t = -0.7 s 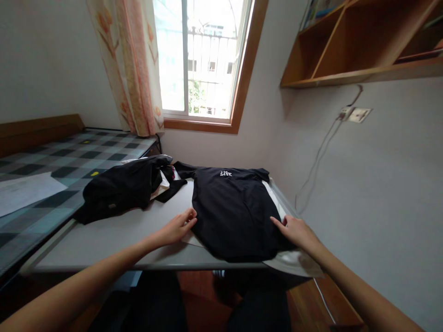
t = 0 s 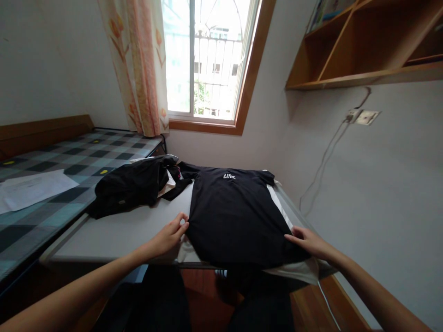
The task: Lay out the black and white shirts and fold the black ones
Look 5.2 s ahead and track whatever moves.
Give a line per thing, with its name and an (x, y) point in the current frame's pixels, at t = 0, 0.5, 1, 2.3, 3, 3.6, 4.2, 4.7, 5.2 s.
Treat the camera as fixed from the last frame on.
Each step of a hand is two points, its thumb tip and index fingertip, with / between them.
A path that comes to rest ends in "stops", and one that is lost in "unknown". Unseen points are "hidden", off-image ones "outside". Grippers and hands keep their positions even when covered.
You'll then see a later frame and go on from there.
black T-shirt with small white print: (234, 214) (236, 212) (235, 216) (235, 217) (235, 206) (235, 208) (233, 203) stops
left hand: (191, 223)/(188, 225) (197, 228)/(195, 214) (195, 224)/(194, 223) (205, 196)/(205, 197) (208, 202)/(208, 198) (208, 202)/(209, 198) (210, 204)/(210, 198) (209, 201)/(209, 194) (209, 205)/(210, 195)
right hand: (282, 235)/(296, 240) (303, 227)/(300, 225) (291, 240)/(301, 247) (271, 180)/(280, 184) (283, 168)/(285, 165) (276, 173)/(276, 174) (267, 174)/(271, 172) (240, 181)/(246, 177) (237, 183)/(241, 181)

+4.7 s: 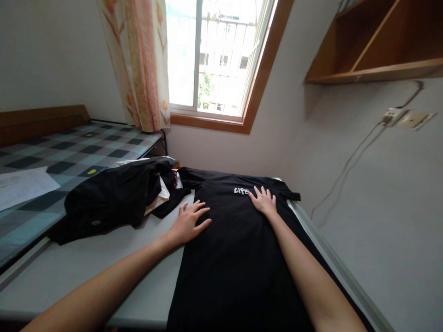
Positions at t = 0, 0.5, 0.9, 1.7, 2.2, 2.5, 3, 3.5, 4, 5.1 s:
black Nike T-shirt: (109, 197) (109, 197) (109, 197) (142, 154) (208, 135) (211, 200) (226, 210) (229, 208) (232, 210) (226, 196)
left hand: (210, 221)/(211, 211) (210, 227)/(212, 211) (198, 209)/(199, 196) (152, 136)/(146, 133) (195, 121)/(199, 126) (198, 188)/(195, 188) (230, 205)/(231, 185) (240, 221)/(252, 203) (223, 228)/(233, 205) (205, 191)/(206, 190)
right hand: (250, 192)/(256, 187) (245, 196)/(250, 192) (243, 199)/(248, 193) (244, 200)/(248, 193) (260, 188)/(252, 186) (246, 194)/(244, 190) (234, 199)/(231, 197) (247, 193)/(246, 187) (250, 195)/(247, 187) (258, 190)/(258, 191)

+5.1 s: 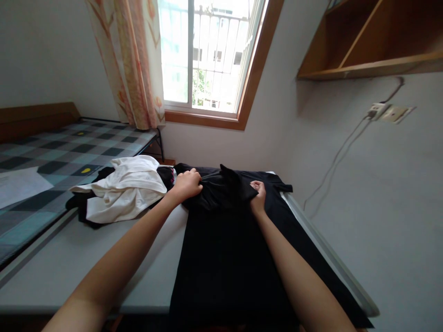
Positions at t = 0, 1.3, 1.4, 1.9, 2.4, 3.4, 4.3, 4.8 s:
black Nike T-shirt: (221, 189) (218, 188) (218, 188) (234, 175) (232, 200) (242, 177) (228, 218) (228, 215)
left hand: (201, 185)/(202, 185) (212, 195)/(213, 201) (215, 216)/(219, 221) (237, 211)/(233, 193) (223, 199)/(227, 177) (178, 158)/(177, 160) (190, 225)/(193, 204) (197, 202)/(200, 192)
right hand: (252, 183)/(252, 184) (232, 191)/(228, 190) (235, 190)/(231, 190) (275, 154)/(268, 160) (242, 188)/(241, 199) (328, 129)/(318, 131) (260, 220)/(255, 209) (263, 232)/(260, 220)

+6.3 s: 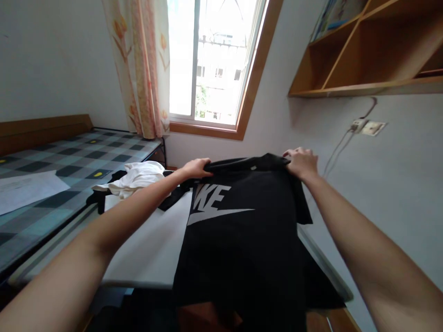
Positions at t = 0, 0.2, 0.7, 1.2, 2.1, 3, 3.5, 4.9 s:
black Nike T-shirt: (244, 226) (237, 229) (236, 229) (236, 232) (235, 227) (234, 220) (240, 222) (239, 231)
left hand: (212, 175)/(212, 166) (207, 191)/(208, 184) (210, 173)/(211, 172) (209, 185)/(208, 180) (198, 183)/(201, 178) (203, 188)/(203, 183) (212, 203)/(208, 204) (186, 257)/(201, 231)
right hand: (283, 163)/(283, 157) (265, 188)/(264, 182) (262, 179)/(262, 181) (251, 187)/(252, 182) (257, 185)/(275, 174) (244, 191)/(247, 187) (276, 210)/(282, 213) (302, 251)/(295, 239)

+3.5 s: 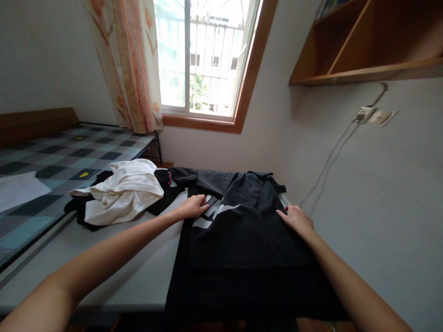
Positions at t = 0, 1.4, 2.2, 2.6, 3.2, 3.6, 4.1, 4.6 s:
black Nike T-shirt: (241, 223) (240, 238) (237, 235) (238, 234) (237, 234) (238, 234) (237, 232) hidden
left hand: (210, 204)/(205, 205) (179, 276)/(197, 240) (180, 182)/(181, 179) (188, 184)/(190, 179) (198, 195)/(198, 188) stops
right hand: (278, 208)/(285, 211) (311, 258)/(302, 243) (251, 211)/(250, 213) (251, 211)/(250, 213) (276, 182)/(274, 179) (272, 183)/(274, 181) (260, 170)/(262, 168) unknown

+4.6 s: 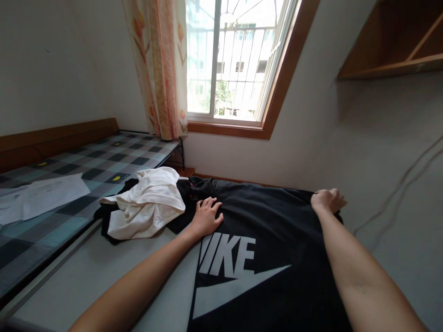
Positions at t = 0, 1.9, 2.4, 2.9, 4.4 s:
white shirt: (147, 202) (150, 203) (140, 189) (240, 142) (281, 233)
left hand: (222, 214)/(222, 204) (159, 195)/(150, 203) (131, 139)/(150, 148) (187, 24)/(226, 58) (236, 214)/(235, 214)

